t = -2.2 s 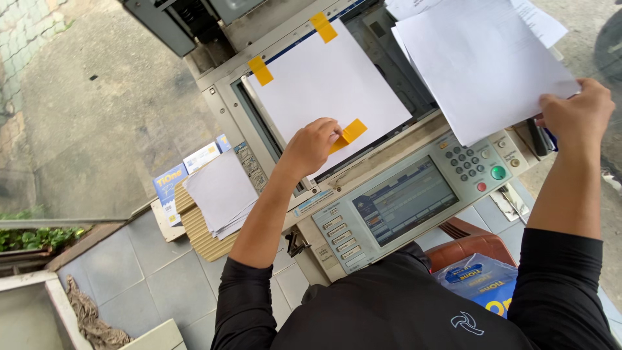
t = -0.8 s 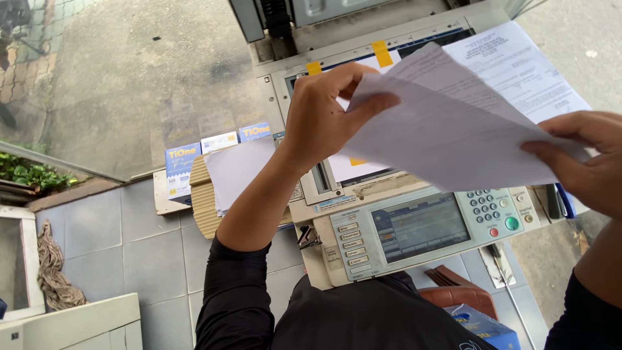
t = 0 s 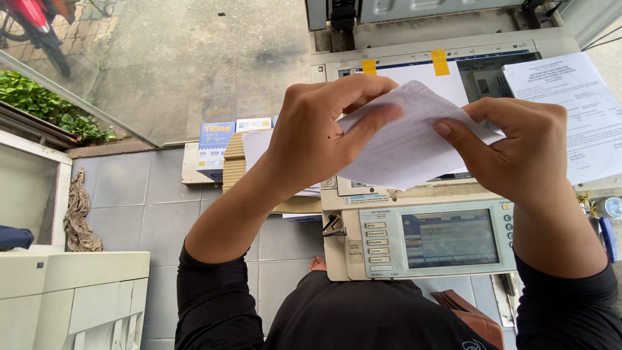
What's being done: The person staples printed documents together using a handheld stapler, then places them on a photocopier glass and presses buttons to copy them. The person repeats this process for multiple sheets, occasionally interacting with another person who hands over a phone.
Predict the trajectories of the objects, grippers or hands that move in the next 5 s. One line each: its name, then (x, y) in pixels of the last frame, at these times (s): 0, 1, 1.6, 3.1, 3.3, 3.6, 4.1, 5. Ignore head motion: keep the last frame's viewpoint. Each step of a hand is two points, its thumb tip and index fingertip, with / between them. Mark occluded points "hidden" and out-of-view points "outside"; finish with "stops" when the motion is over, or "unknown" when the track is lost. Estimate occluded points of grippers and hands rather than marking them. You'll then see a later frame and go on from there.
white printed sheets: (413, 136) (413, 138) (416, 138) (422, 173) (449, 203) (449, 217) (448, 209) (443, 210)
blue stapler: (605, 238) (605, 238) (605, 238) outside (618, 123) (534, 88) (558, 58) (491, 87)
left hand: (394, 112)/(393, 92) (395, 102)/(396, 84) (402, 99)/(404, 84) (370, 138)/(373, 132) (435, 144)/(443, 142) (449, 145)/(462, 113) (431, 147)/(406, 93) (431, 152)/(412, 83)
right hand: (443, 125)/(452, 119) (471, 116)/(473, 109) (476, 115)/(480, 109) outside outside outside/(508, 89) (615, 37)/(519, 65) (536, 22)/(498, 22)

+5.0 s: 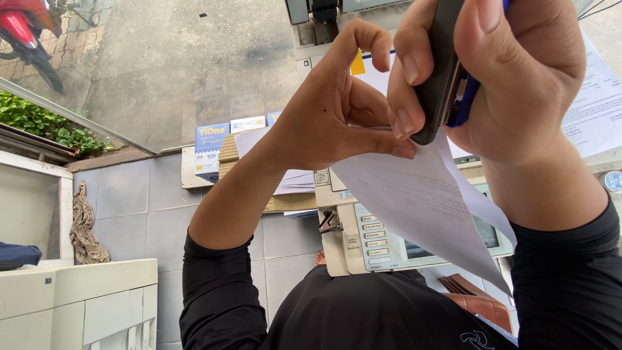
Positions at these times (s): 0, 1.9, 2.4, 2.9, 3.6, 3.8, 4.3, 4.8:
white printed sheets: (423, 202) (291, 165) (294, 163) (287, 166) (280, 151) stops
blue stapler: (452, 73) hidden hidden hidden (613, 211) (600, 192) hidden hidden
printed contract document: (595, 107) (595, 107) (595, 107) (595, 107) (595, 107) (595, 107) (562, 106) (551, 80)
left hand: (405, 143)/(378, 74) (254, 141)/(248, 141) (264, 143)/(256, 143) (255, 143)/(251, 144) (261, 130)/(246, 122) (260, 139)/(249, 132) (270, 141)/(263, 135) (308, 132)/(306, 128)

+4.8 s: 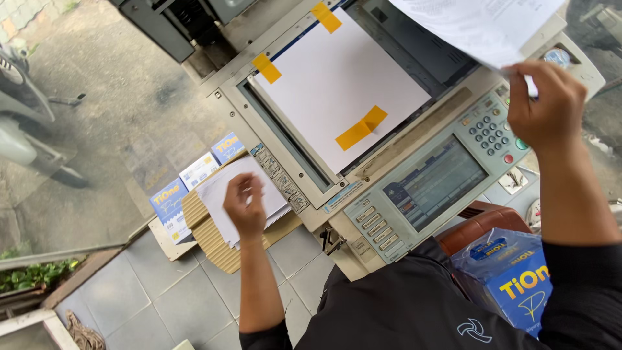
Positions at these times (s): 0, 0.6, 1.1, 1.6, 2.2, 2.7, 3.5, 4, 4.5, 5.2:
printed contract document: (481, 21) (372, 155) (322, 197) (299, 249) (339, 287) (313, 258) (321, 255) (320, 246) (305, 221) (291, 217)
left hand: (257, 178)/(252, 175) (317, 119)/(311, 114) (283, 196)/(282, 183) (244, 310)/(233, 317) outside outside outside (240, 345)/outside (240, 336)/(229, 339) (220, 327)/(205, 339)
right hand: (515, 71)/(508, 73) (393, 244)/(378, 235) (341, 189)/(333, 175) (277, 291)/(264, 280) outside/(266, 348) outside/(237, 337) (247, 330)/(234, 328) (259, 306)/(250, 300) (265, 279)/(256, 263) (243, 256)/(237, 250)

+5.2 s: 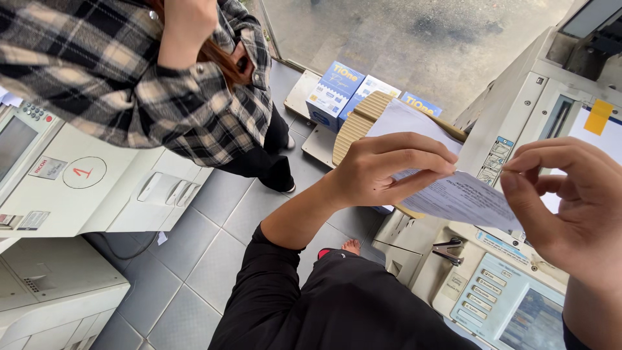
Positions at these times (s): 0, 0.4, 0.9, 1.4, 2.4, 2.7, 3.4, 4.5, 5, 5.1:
printed contract document: (457, 197) (445, 189) (443, 194) (438, 189) (420, 169) (421, 172) (432, 180) (403, 176) (365, 184) (350, 195)
left hand: (442, 180)/(446, 173) (436, 176)/(441, 169) (439, 176)/(444, 164) (440, 165)/(445, 154) (430, 147)/(433, 138) (425, 143)/(428, 130) (438, 142)/(452, 122) (409, 125)/(418, 108) (358, 156)/(359, 138) (344, 161)/(344, 145)
right hand: (509, 176)/(517, 169) (482, 195)/(495, 179) (462, 182)/(465, 166) (456, 161)/(469, 154) (453, 137)/(460, 140) (438, 134)/(448, 136) (461, 130)/(472, 127) (428, 113)/(439, 112) (369, 137)/(377, 142) (348, 141)/(359, 146)

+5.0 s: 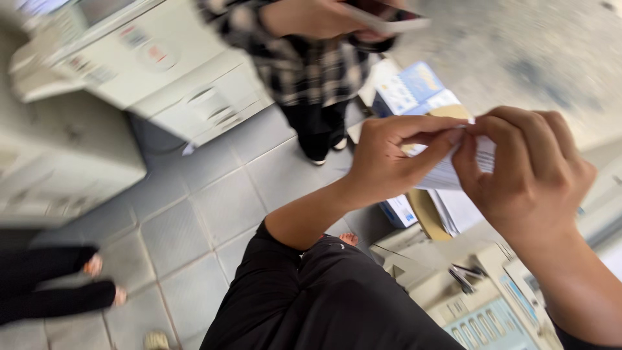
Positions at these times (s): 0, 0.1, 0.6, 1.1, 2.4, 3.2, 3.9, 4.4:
printed contract document: (447, 170) (426, 175) (385, 149) (430, 143) (470, 191) (474, 197) (465, 153) (430, 172)
left hand: (452, 141)/(460, 124) (434, 141)/(440, 126) (380, 143)/(383, 130) (397, 144)/(402, 133) (485, 155)/(497, 147) (484, 161)/(493, 157) (462, 135)/(466, 122) (443, 121)/(446, 110)
right hand: (475, 125)/(484, 131) (450, 122)/(462, 129) (388, 133)/(399, 137) (423, 138)/(431, 125) (512, 166)/(531, 155) (513, 165)/(532, 154) (482, 127)/(498, 123) (465, 102)/(478, 104)

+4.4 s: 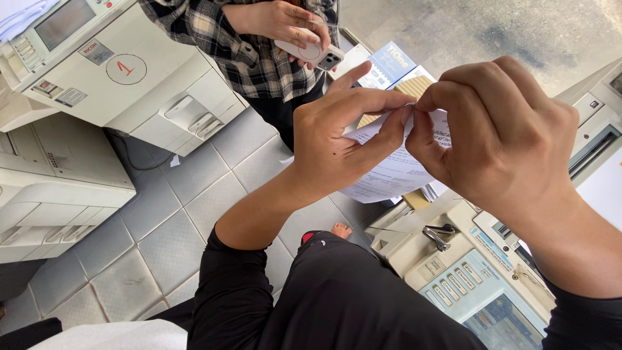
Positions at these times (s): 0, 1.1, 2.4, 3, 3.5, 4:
printed contract document: (394, 170) (380, 169) (431, 169) (500, 96) outside outside
left hand: (406, 116)/(407, 104) (390, 156)/(397, 139) (391, 177)/(396, 157) (538, 110)/(566, 86) outside (590, 226)/(598, 204)
right hand: (427, 95)/(439, 98) (409, 142)/(417, 135) (518, 176)/(518, 172) outside outside outside

